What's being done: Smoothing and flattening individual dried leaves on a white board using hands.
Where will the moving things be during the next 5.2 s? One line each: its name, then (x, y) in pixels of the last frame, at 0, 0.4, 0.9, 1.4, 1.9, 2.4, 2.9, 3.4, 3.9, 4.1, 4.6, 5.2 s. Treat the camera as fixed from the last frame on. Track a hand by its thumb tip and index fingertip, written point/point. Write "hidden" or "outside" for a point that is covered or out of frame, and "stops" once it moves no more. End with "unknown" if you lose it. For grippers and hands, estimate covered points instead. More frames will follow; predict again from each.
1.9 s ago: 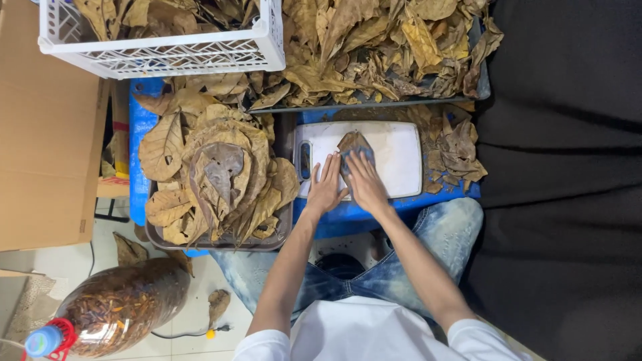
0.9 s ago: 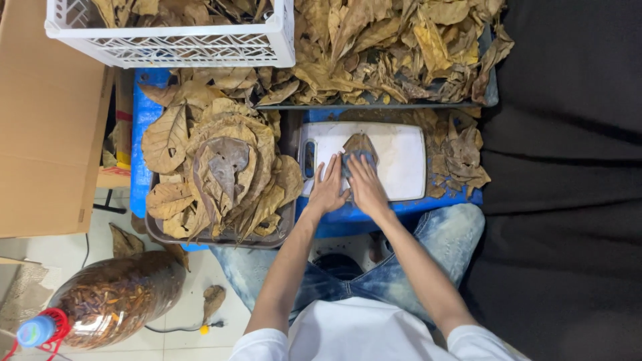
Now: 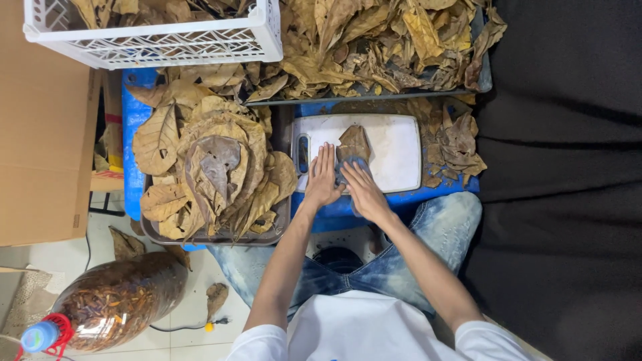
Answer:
blue-gray cloth: (350, 169) (355, 155) (357, 153) (413, 147) (379, 179) (350, 163) (351, 152) (346, 127) (355, 175) (351, 147) (354, 151) (347, 140)
pointed dark brown leaf: (353, 149) (348, 139) (347, 137) (347, 146) (349, 147) (349, 144) (345, 141) (340, 151) (348, 158) (342, 160) stops
left hand: (343, 186)/(332, 146) (347, 181)/(340, 152) (340, 178)/(338, 151) (352, 176)/(336, 160) (354, 178)/(341, 155) (345, 179)/(341, 158) (348, 178)/(341, 157) (343, 173)/(339, 155) (341, 173)/(338, 150) (342, 172)/(337, 149) (344, 174)/(337, 150) (347, 178)/(339, 151)
right hand: (348, 185)/(340, 168) (352, 166)/(343, 153) (350, 169)/(347, 146) (401, 148)/(419, 136) (374, 178)/(373, 165) (344, 170)/(343, 153) (347, 161)/(345, 146) (338, 137)/(340, 122) (348, 184)/(348, 169) (345, 156)/(345, 139) (348, 163)/(350, 141) (344, 149)/(344, 131)

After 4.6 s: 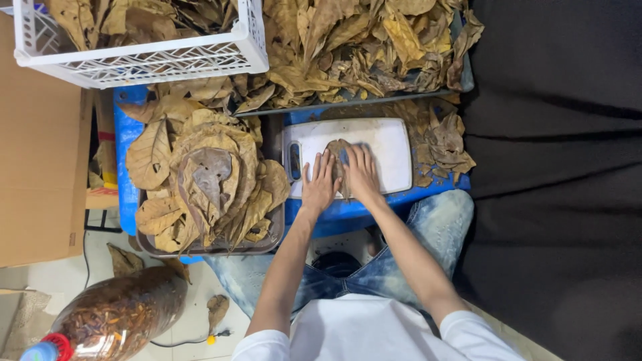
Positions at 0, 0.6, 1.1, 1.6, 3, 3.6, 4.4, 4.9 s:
blue-gray cloth: (350, 155) (343, 145) (355, 181) (339, 160) (348, 158) (359, 148) (392, 140) (392, 140)
pointed dark brown leaf: (341, 166) (341, 167) (345, 163) (343, 164) (347, 170) (348, 171) (347, 167) (309, 167)
left hand: (341, 178)/(333, 156) (344, 182)/(335, 156) (344, 186)/(334, 156) (345, 188)/(329, 154) (347, 187)/(338, 158) (346, 188)/(342, 160) (346, 184)/(337, 161) (302, 170)/(300, 157)
right hand: (344, 168)/(345, 147) (340, 154)/(339, 137) (351, 191)/(348, 175) (335, 170)/(330, 155) (347, 167)/(342, 151) (355, 157)/(354, 140) (357, 168)/(361, 160) (314, 172)/(329, 151)

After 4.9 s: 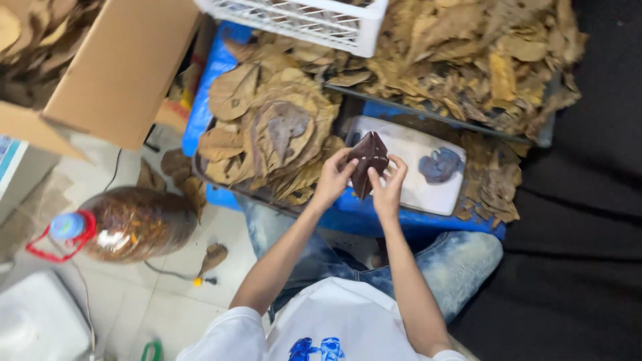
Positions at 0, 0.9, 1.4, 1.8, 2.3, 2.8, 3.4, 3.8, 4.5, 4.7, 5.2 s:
blue-gray cloth: (439, 164) (439, 164) (439, 164) (439, 164) (439, 164) (439, 164) (439, 164) (439, 164) (444, 166) (439, 166) (417, 178)
pointed dark brown leaf: (367, 162) (279, 131) (282, 131) (279, 136) stops
rounded olive-tan leaf: hidden hidden hidden hidden hidden hidden (406, 171) (394, 173) stops
left hand: (359, 164)/(360, 151) (279, 159)/(288, 130) (291, 159)/(296, 134) (435, 136)/(447, 120) (500, 99)/(515, 80) (482, 86)/(503, 72) (397, 167)/(397, 165) (381, 180)/(377, 157) (393, 189)/(392, 176) (393, 191)/(399, 176) (390, 190)/(392, 165)
right hand: (369, 170)/(391, 156) (288, 157)/(291, 142) (360, 180)/(355, 168) (478, 122)/(485, 108) (529, 64)/(537, 41) unknown

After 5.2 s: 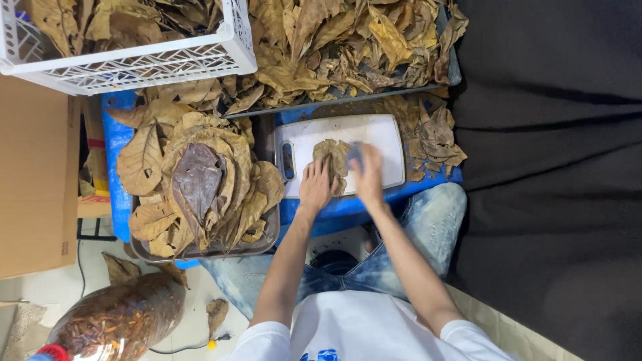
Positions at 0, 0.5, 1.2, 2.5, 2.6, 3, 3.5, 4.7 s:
blue-gray cloth: (357, 155) (343, 141) (335, 170) (336, 163) (336, 155) (341, 179) (340, 164) (352, 162)
right hand: (351, 160)/(357, 144) (338, 149)/(338, 132) (329, 177)/(327, 161) (337, 166)/(330, 153) (334, 160)/(329, 147) (334, 189)/(333, 173) (337, 169)/(334, 156) (347, 170)/(346, 160)

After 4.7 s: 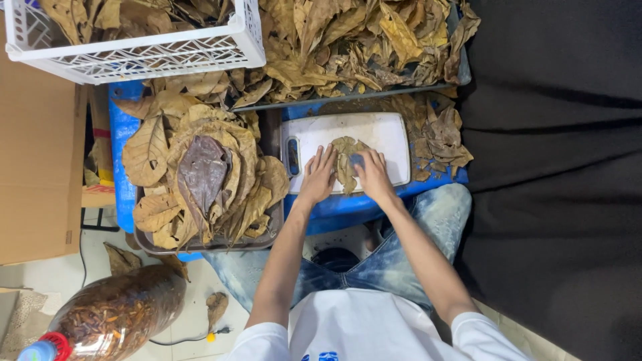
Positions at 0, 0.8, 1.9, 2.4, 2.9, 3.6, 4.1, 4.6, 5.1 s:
blue-gray cloth: (360, 160) (345, 142) (345, 167) (345, 154) (349, 187) (357, 151) (371, 146) (346, 149) (362, 134)
right hand: (355, 168)/(354, 158) (340, 150)/(340, 136) (342, 175)/(338, 168) (341, 162)/(341, 152) (349, 193)/(343, 189) (352, 156)/(350, 145) (365, 153)/(363, 141) (344, 155)/(342, 140) (355, 138)/(356, 126)

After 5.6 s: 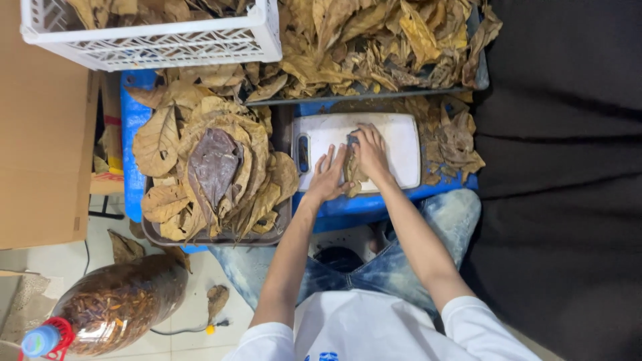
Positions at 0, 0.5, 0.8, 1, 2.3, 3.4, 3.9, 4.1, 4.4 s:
blue-gray cloth: (356, 138) (371, 132) (356, 160) (354, 146) (370, 125) (385, 170) (362, 145) (363, 130) (369, 153)
rounded olive-tan leaf: (352, 167) (355, 161) (361, 160) (357, 162) stops
right hand: (353, 144)/(351, 135) (365, 139)/(364, 126) (350, 169)/(347, 159) (348, 153)/(346, 146) (366, 133)/(367, 118) (382, 171)/(376, 158) (358, 151)/(353, 135) (358, 139)/(356, 121) (359, 165)/(361, 144)

